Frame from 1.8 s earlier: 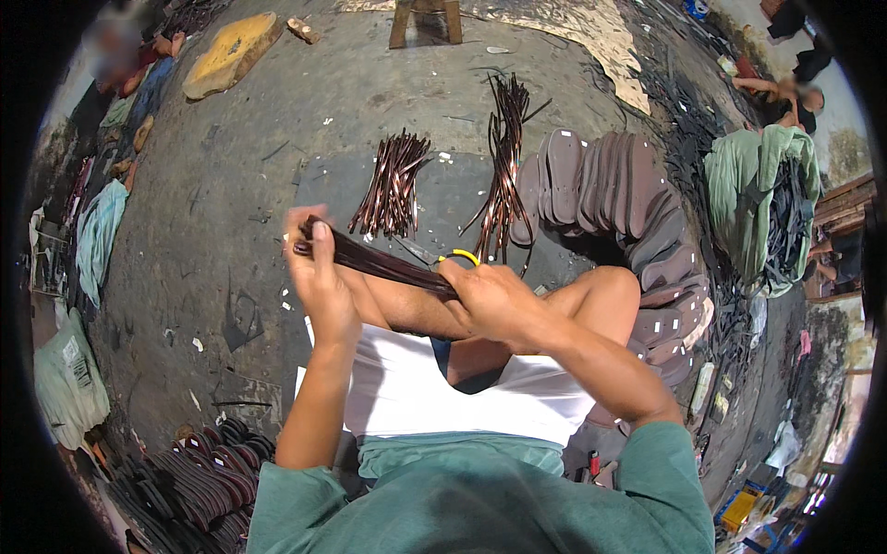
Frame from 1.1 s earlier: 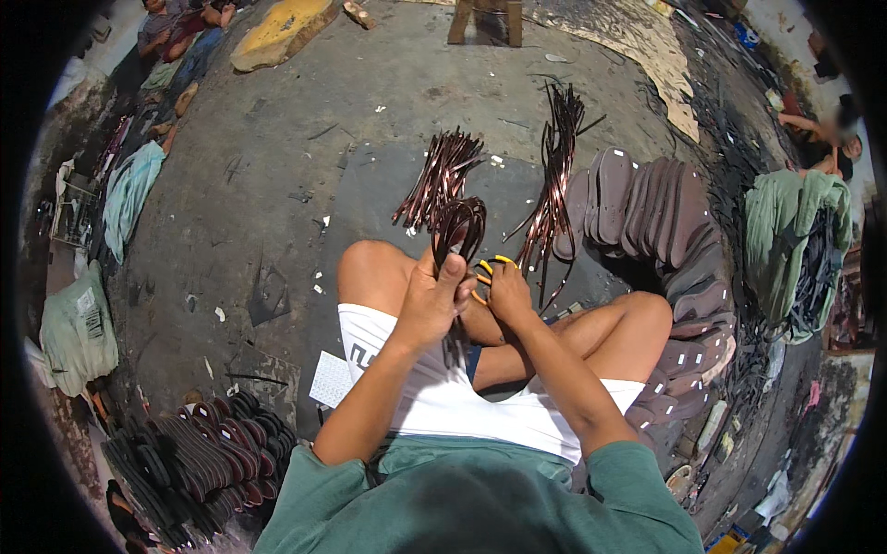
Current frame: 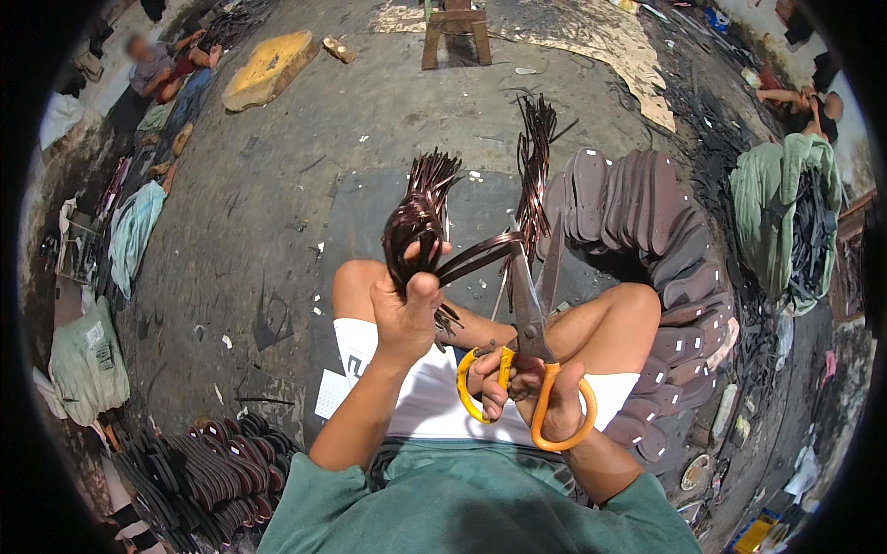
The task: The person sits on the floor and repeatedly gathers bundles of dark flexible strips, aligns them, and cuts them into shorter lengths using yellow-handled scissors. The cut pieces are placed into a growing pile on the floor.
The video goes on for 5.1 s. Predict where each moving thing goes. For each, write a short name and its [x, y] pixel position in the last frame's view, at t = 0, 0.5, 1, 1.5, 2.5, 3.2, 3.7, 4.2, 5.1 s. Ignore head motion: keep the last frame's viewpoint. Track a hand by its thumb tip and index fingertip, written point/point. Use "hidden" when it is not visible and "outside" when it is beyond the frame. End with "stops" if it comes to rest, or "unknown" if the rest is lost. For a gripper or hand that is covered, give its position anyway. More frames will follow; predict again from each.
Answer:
yellow-handled scissors: [529, 346] [546, 344] [516, 370] [533, 358] [526, 372] [549, 339] [556, 331] [533, 366] [538, 359]
bundle of dark brown strips: [419, 253] [455, 288] [438, 262] [440, 261] [465, 263] [516, 292] [529, 305] [487, 275] [509, 314]
left hand: [437, 295]/[437, 250] [484, 311]/[476, 300] [462, 275]/[461, 251] [450, 277]/[458, 254] [475, 281]/[477, 255] [497, 308]/[509, 279] [502, 314]/[517, 287] [459, 262]/[496, 248] [493, 329]/[505, 289]
right hand: [583, 364]/[480, 369] [612, 347]/[499, 374] [546, 405]/[486, 395] [582, 371]/[490, 386] [564, 404]/[495, 392] [597, 355]/[513, 377] [603, 354]/[517, 372] [582, 380]/[502, 404] [587, 372]/[519, 406]

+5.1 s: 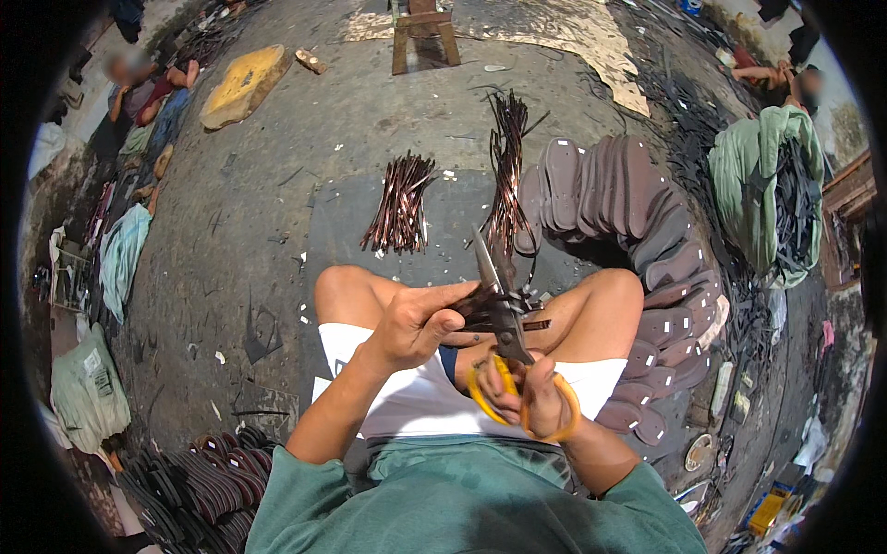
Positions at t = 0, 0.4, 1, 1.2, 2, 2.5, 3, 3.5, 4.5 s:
yellow-handled scissors: [510, 346] [513, 349] [526, 332] [515, 322] [456, 279] stops
bundle of dark brown strips: [478, 305] [437, 265] [480, 317] [470, 295] [404, 204] [394, 201] hidden hidden hidden
bundle of dark brown strips: hidden hidden hidden hidden [507, 205] [524, 191] [496, 225] [432, 154] [463, 183]
left hand: [464, 321]/[476, 281] [444, 290]/[447, 257] [477, 338]/[489, 290] [470, 307]/[469, 261] [425, 206]/[390, 183] [463, 171]/[462, 183] [489, 157]/[499, 162] [373, 47]/[391, 43] [414, 106]/[447, 100]
right hand: [560, 356]/[499, 395] [550, 356]/[491, 390] [558, 336]/[490, 364] [531, 329]/[489, 361] [499, 208]/[519, 195] [520, 176]/[521, 180] [509, 263]/[497, 268] [508, 287]/[497, 293] [511, 250]/[494, 247]

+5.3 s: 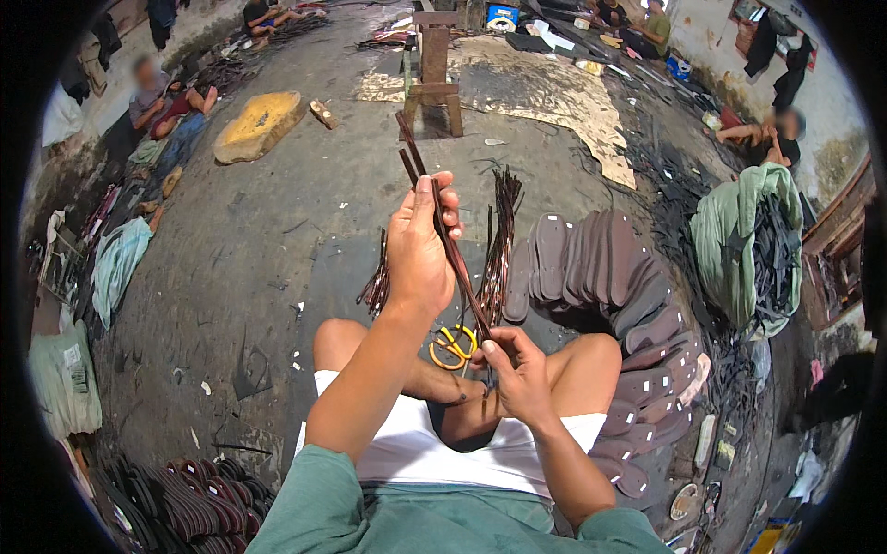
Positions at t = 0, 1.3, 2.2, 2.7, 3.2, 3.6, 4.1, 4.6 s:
bundle of dark brown strips: [457, 263] [516, 286] [413, 256] [335, 258] [309, 224] [373, 236] [381, 246] [442, 246]
left hand: [424, 182]/[449, 180] [526, 271]/[546, 279] [338, 92]/[360, 108] [209, 148]/[222, 151] [234, 169]/[254, 172] [350, 174]/[366, 175] [344, 149]/[359, 156] [461, 177]/[477, 186]
right hand: [487, 343]/[484, 329] [558, 241]/[548, 205] [443, 337]/[438, 323] [452, 352]/[457, 346] [486, 234]/[489, 233] [475, 208]/[472, 214] [631, 206]/[619, 197] [488, 230]/[473, 221]

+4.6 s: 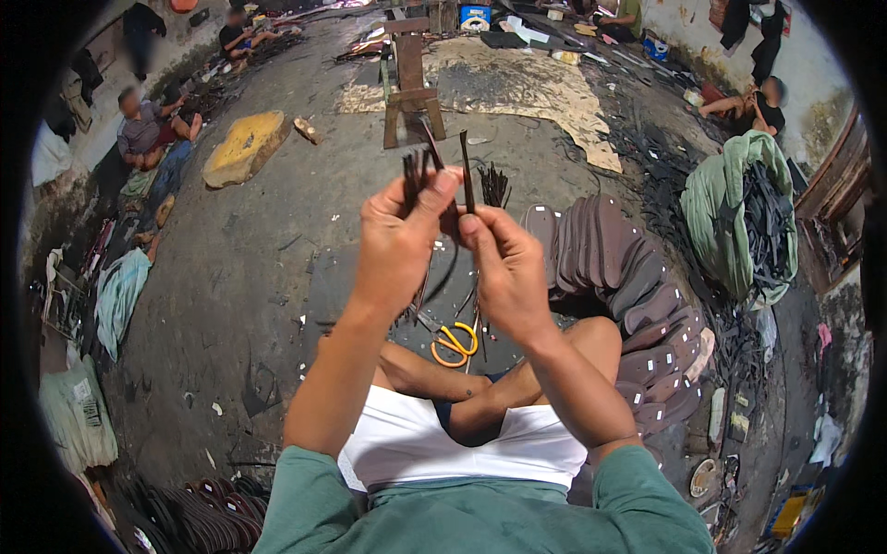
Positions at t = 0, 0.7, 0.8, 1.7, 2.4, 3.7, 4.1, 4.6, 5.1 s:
bundle of dark brown strips: [427, 242] [453, 261] [461, 244] [419, 378] [476, 338] [411, 303] [390, 330] [397, 359] [392, 336]
left hand: [438, 176]/[456, 182] [471, 175]/[481, 194] [465, 138]/[480, 173] [481, 315]/[473, 293] [500, 335]/[503, 344] [363, 222]/[387, 241] [334, 261]/[367, 273] [414, 347]/[373, 295] [396, 310]/[411, 306]
right hand: [471, 223]/[456, 217] [471, 249]/[475, 228] [453, 256]/[456, 226] [512, 352]/[517, 340] [512, 283]/[510, 220] [467, 361]/[481, 307] [413, 388]/[411, 363] [452, 370]/[452, 353] [460, 348]/[467, 327]

